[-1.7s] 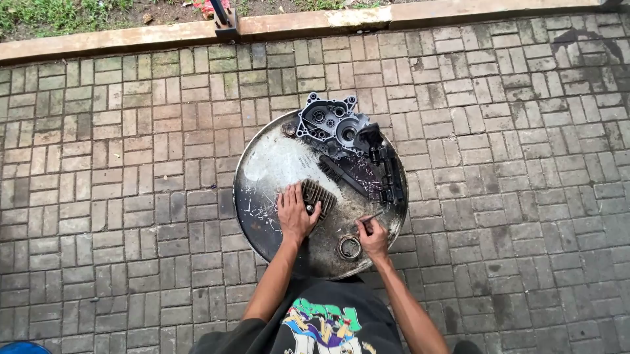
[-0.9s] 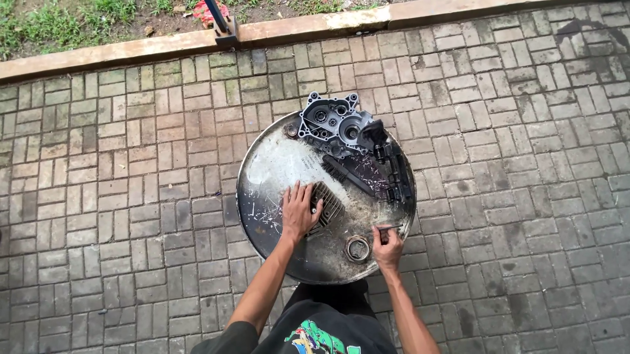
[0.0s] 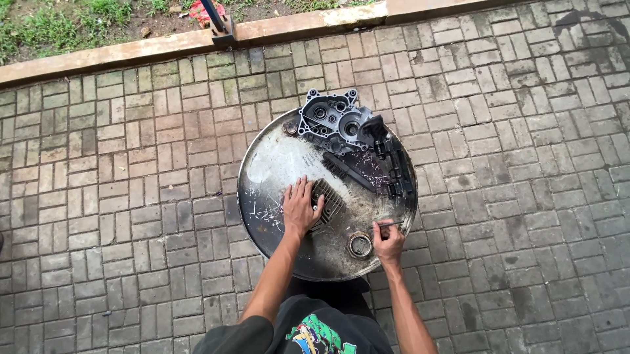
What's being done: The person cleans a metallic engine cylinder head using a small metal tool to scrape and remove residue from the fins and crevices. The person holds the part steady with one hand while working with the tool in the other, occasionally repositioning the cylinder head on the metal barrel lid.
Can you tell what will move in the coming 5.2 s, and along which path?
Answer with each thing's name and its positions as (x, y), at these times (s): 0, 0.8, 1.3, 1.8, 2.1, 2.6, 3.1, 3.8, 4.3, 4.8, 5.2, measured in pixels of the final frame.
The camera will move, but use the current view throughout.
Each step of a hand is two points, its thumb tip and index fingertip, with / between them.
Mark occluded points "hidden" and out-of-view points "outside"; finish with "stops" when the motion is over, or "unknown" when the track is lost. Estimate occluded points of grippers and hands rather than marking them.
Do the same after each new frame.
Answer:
small thin metal scraping tool: (389, 224) (390, 225) (389, 225) (387, 226) (389, 225) (390, 225) (389, 225) (372, 225) (349, 217) (336, 231) (336, 236)
left hand: (324, 197)/(313, 182) (323, 197)/(311, 182) (318, 192)/(309, 177) (314, 186)/(308, 176) (313, 183)/(309, 175) (314, 179)/(309, 171) (317, 181)/(308, 172) stops
right hand: (373, 222)/(375, 225) (373, 223)/(375, 226) (373, 223)/(375, 226) (374, 223)/(376, 227) (376, 223)/(377, 227) (375, 221)/(376, 227) (376, 222)/(376, 224) (358, 221)/(361, 223) (337, 217)/(336, 214) (328, 223)/(328, 226) (327, 223)/(327, 226)

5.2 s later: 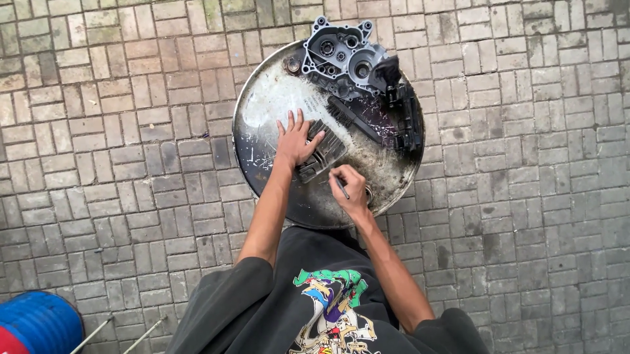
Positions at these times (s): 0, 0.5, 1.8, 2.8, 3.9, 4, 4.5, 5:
small thin metal scraping tool: (341, 187) (340, 186) (343, 183) (340, 186) (358, 173) (356, 171) (345, 174) (344, 182)
right hand: (332, 173)/(331, 176) (333, 173)/(333, 176) (334, 172)/(335, 174) (328, 176)/(330, 177) (345, 168)/(345, 163) (343, 168)/(342, 165) (336, 169)/(335, 169) (335, 173)/(335, 174)

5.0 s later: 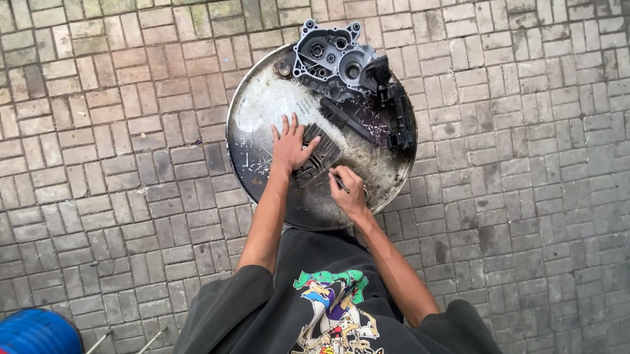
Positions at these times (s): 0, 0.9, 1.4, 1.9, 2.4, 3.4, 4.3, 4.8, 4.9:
small thin metal scraping tool: (340, 183) (341, 181) (330, 189) (339, 176) (353, 162) (355, 155) stops
right hand: (330, 174)/(330, 175) (332, 174)/(331, 175) (319, 184)/(321, 184) (332, 172)/(331, 173) (336, 166)/(339, 163) (342, 157)/(342, 154) stops

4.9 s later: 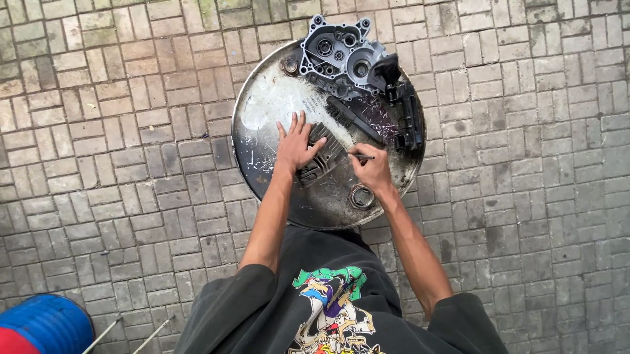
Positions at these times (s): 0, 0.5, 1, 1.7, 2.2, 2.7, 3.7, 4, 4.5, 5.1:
small thin metal scraping tool: (360, 156) (361, 158) (360, 158) (356, 162) (359, 160) (364, 157) (360, 156) (359, 155) (358, 155) (347, 164)

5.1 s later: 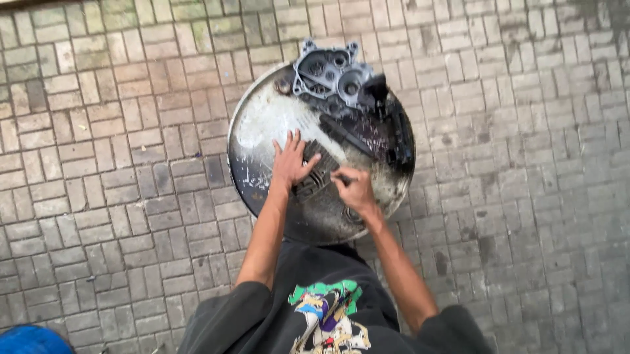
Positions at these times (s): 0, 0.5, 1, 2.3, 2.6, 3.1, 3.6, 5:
small thin metal scraping tool: (342, 178) (340, 179) (345, 172) (361, 174) (359, 172) (346, 177) (344, 184) (348, 172)
right hand: (334, 178)/(332, 174) (329, 183)/(328, 179) (333, 174)/(334, 172) (347, 171)/(347, 166) (345, 172)/(344, 169) (333, 181)/(332, 178) (332, 180)/(330, 178) (342, 167)/(340, 167)

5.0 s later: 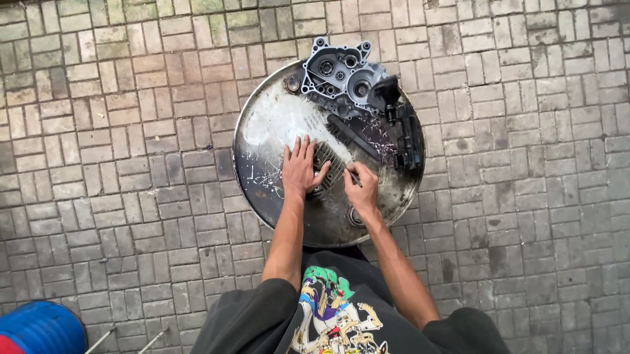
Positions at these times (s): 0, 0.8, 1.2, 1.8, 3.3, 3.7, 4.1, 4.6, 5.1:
small thin metal scraping tool: (354, 177) (346, 183) (355, 172) (354, 176) (345, 177) (341, 183) (352, 173) (349, 179) (339, 180)
right hand: (348, 171)/(346, 171) (339, 187)/(338, 184) (347, 169)/(346, 169) (348, 176)/(348, 173) (335, 177)/(335, 174) (335, 182)/(335, 181) (346, 171)/(344, 172) (340, 179)/(336, 179) (332, 183)/(329, 182)

